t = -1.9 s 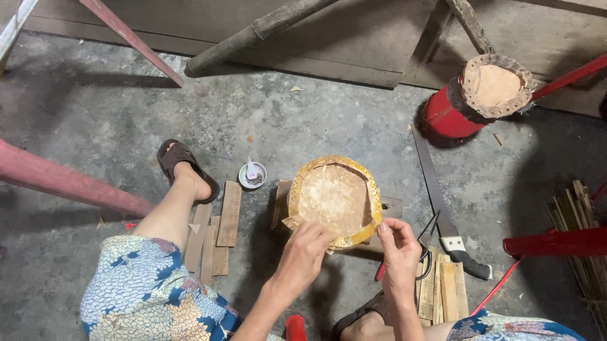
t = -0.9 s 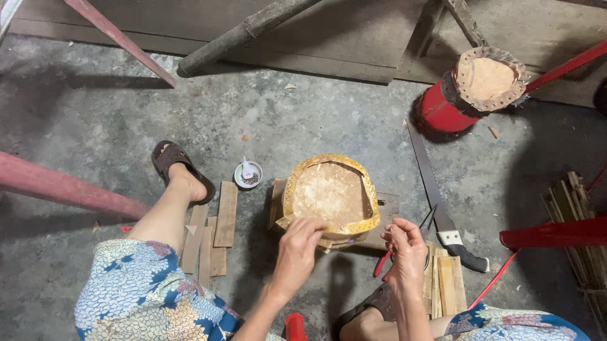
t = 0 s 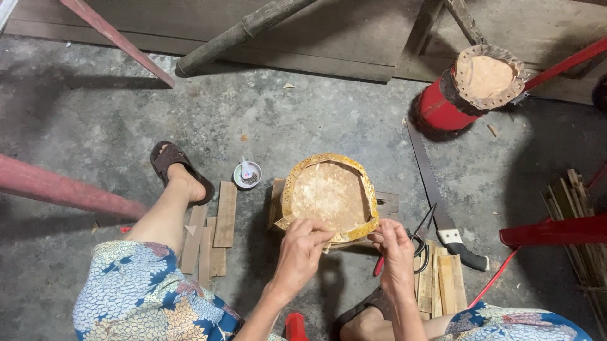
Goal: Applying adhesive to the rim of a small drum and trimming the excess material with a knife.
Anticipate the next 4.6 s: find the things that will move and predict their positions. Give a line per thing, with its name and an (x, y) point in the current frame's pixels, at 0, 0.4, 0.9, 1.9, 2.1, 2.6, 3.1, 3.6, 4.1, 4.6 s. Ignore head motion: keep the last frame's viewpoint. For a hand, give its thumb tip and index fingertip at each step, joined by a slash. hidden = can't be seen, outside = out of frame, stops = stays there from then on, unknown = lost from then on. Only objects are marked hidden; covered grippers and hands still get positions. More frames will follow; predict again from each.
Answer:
left hand: (324, 239)/(335, 237) (322, 241)/(335, 235) (336, 242)/(339, 235) (351, 266)/(362, 233) (351, 265)/(362, 233) (346, 259)/(360, 233) (345, 256)/(361, 230) (347, 253)/(357, 229) (345, 251)/(356, 228) (354, 244)/(360, 228)
right hand: (383, 225)/(378, 223) (369, 229)/(370, 228) (364, 228)/(375, 221) (368, 189)/(371, 185) (366, 189)/(371, 188) (364, 187)/(360, 179) (369, 189)/(375, 165) (388, 217)/(388, 208) stops

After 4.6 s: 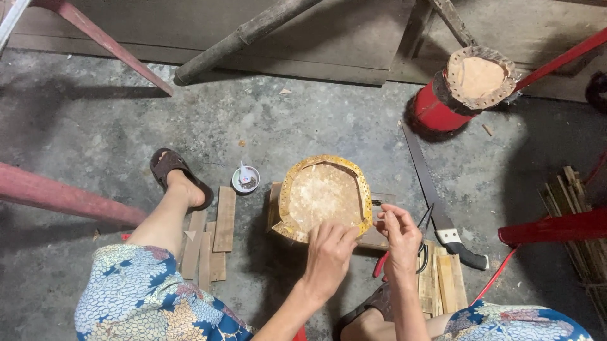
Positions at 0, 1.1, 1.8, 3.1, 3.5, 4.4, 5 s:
round drum skin with yellow perforated rim: (324, 200) (324, 200) (326, 200) (323, 200) (323, 201) (339, 218) (335, 227)
left hand: (353, 243)/(358, 227) (349, 236)/(353, 219) (356, 237)/(358, 226) (347, 255)/(356, 230) (346, 253)/(353, 229) (253, 192)/(253, 191) (249, 194)/(251, 193)
right hand: (387, 214)/(382, 208) (389, 217)/(385, 210) (380, 218)/(378, 207) (362, 233)/(371, 212) (360, 233)/(374, 213) (375, 243)/(393, 226) (374, 253)/(390, 236)

